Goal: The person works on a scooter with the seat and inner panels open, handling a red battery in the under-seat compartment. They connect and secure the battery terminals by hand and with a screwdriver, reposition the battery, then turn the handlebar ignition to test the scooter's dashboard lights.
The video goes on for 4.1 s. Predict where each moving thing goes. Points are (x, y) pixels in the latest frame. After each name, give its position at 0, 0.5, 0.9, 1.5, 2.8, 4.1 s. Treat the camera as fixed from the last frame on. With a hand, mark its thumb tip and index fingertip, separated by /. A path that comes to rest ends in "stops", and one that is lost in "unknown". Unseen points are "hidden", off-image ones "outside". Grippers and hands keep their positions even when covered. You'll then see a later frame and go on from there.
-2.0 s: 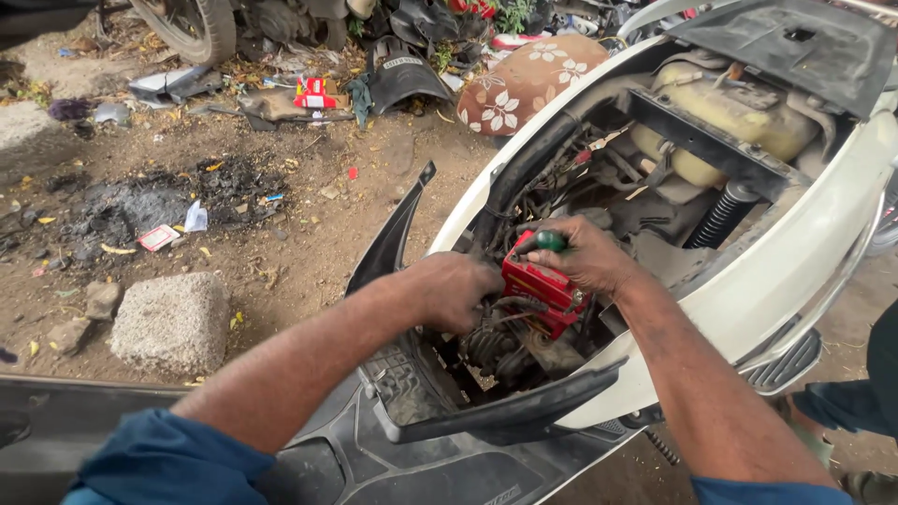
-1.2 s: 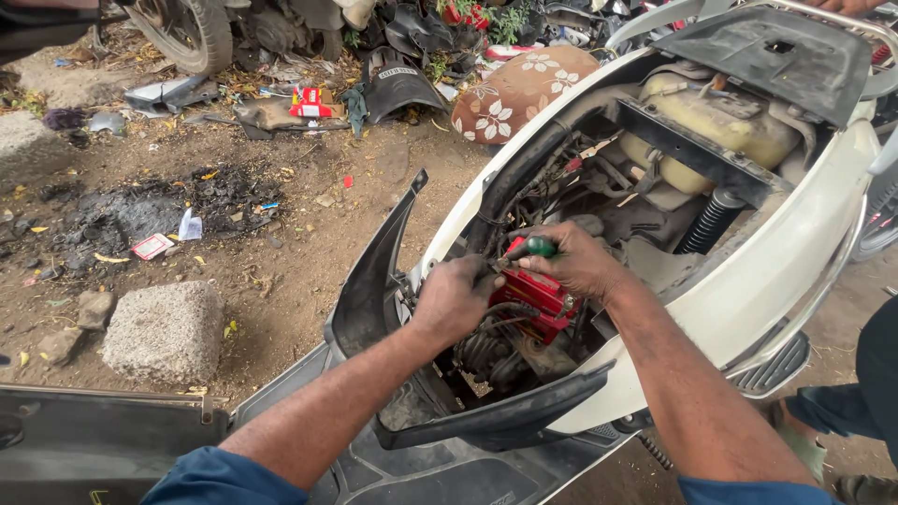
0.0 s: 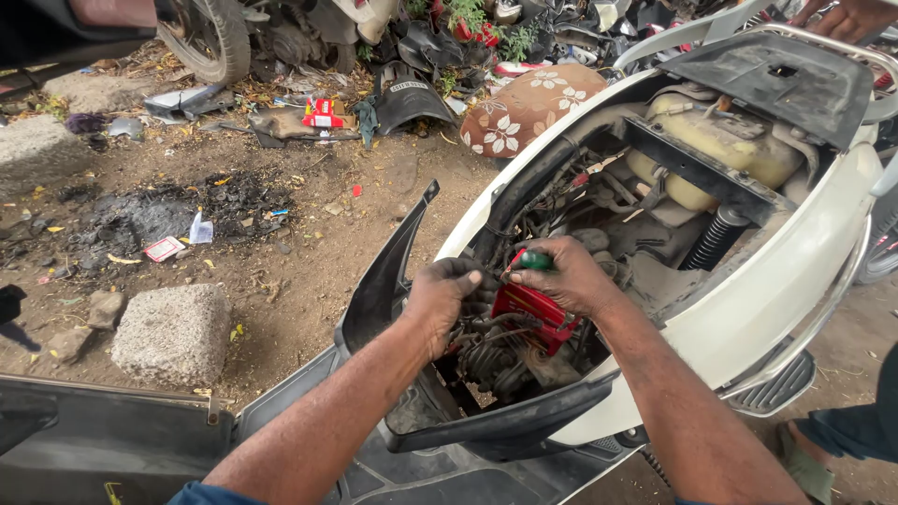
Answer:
left hand: (477, 273)/(482, 269) (480, 278)/(484, 268) (504, 282)/(501, 278) (501, 281)/(502, 279) (501, 282)/(500, 284) (504, 288)/(511, 271)
right hand: (512, 281)/(519, 275) (512, 282)/(514, 275) (513, 281)/(515, 276) (517, 279)/(513, 272) (522, 281)/(518, 276) (534, 259)/(535, 260)

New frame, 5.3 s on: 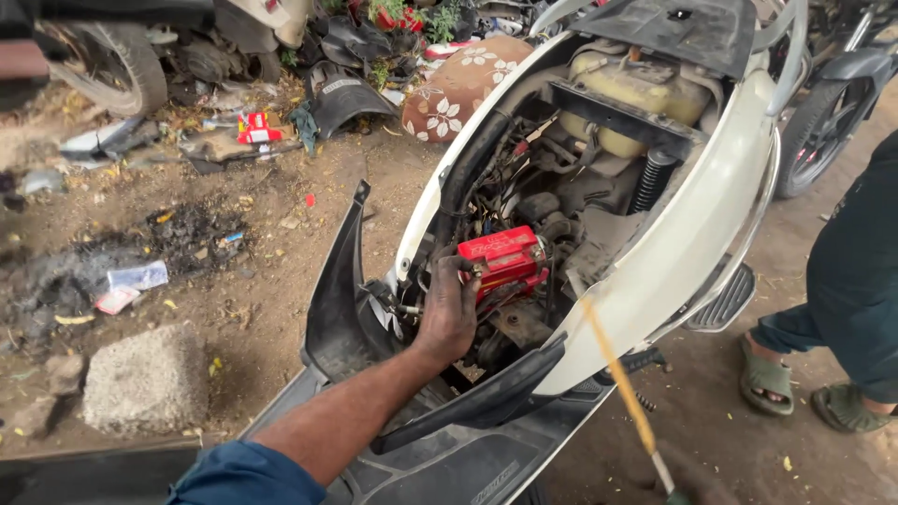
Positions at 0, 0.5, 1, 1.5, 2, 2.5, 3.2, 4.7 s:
long yellow screwdriver with green handle: (629, 397) (566, 391) (565, 390) (567, 386) (576, 382) (589, 382) (600, 382) (593, 407)
right hand: (675, 494)/(658, 467) (613, 487)/(602, 443) outside/(601, 462) (621, 480)/(627, 443) (623, 473)/(629, 437) (651, 457)/(647, 440) (665, 454)/(649, 441) (637, 465)/(634, 479)

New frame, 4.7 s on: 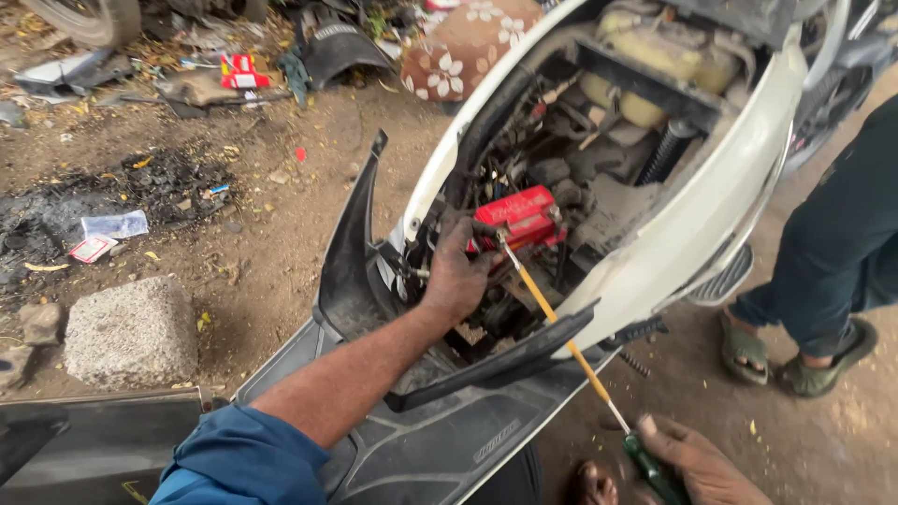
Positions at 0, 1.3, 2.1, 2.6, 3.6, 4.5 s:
red scooter battery: (521, 220) (532, 228) (537, 231) stops
left hand: (496, 255)/(488, 235) (503, 259)/(502, 236) (494, 238)/(501, 229) (490, 230)/(513, 222) (496, 236)/(510, 231) (498, 261)/(511, 233)
right hand: (632, 430)/(626, 443) (641, 454)/(637, 418) (648, 459)/(622, 436) (629, 466)/(623, 455) (640, 446)/(641, 423) (645, 461)/(648, 425)

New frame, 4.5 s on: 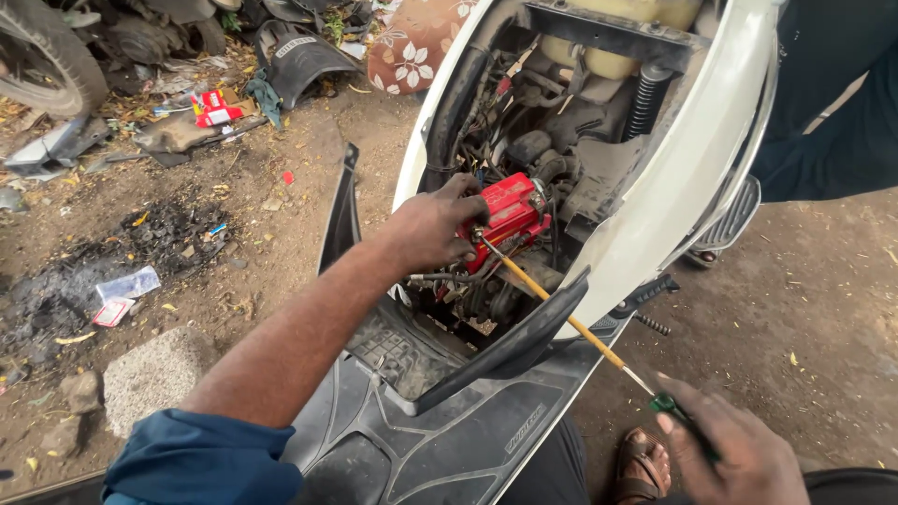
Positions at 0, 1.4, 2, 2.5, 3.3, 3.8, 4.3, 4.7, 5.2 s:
long yellow screwdriver with green handle: (596, 344) (593, 339) (594, 355) (590, 335) (584, 342) (579, 342) (605, 337) (604, 325) (608, 318)
left hand: (471, 254)/(479, 222) (464, 236)/(471, 214) (459, 240)/(477, 212) (472, 244)/(465, 206) (471, 249)/(461, 232) (477, 247)/(460, 237) (474, 244)/(461, 237) (476, 266)/(473, 174) (480, 262)/(478, 184)
right hand: (659, 429)/(657, 390) (655, 417)/(659, 386) (649, 405)/(628, 398) (653, 411)/(651, 373) (641, 420)/(643, 380) (672, 398)/(665, 371) (685, 387)/(667, 389) (672, 400)/(656, 345) (700, 396)/(686, 346)

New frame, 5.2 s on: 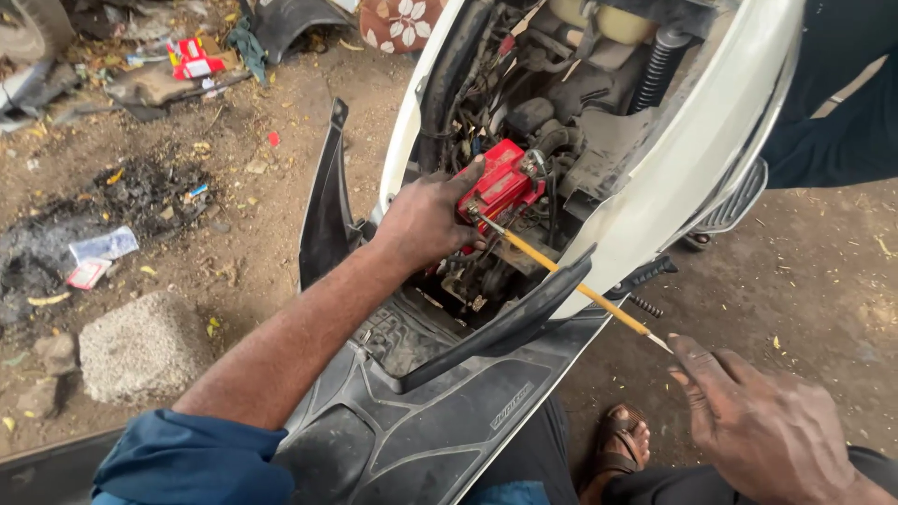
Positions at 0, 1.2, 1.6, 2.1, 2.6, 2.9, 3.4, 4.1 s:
red scooter battery: (500, 185) (505, 182) (518, 186) (517, 188) (528, 195) (526, 223) (514, 197) (484, 219)
long yellow screwdriver with green handle: (606, 306) (635, 284) (624, 291) (629, 292) (633, 321) (757, 415) (598, 391) (598, 391)
left hand: (478, 241)/(480, 158) (518, 200)/(493, 140) (532, 196)/(517, 139) (522, 197)/(502, 171) (538, 211)/(515, 174) (536, 242)/(537, 173) (537, 211)/(523, 170) (490, 231)/(498, 187)
right hand: (695, 391)/(684, 339) (685, 373)/(682, 328) (680, 366)/(675, 321) (699, 381)/(677, 322) (694, 385)/(671, 367) outside/(734, 476) (608, 429)/(626, 409) (684, 274)/(696, 206)

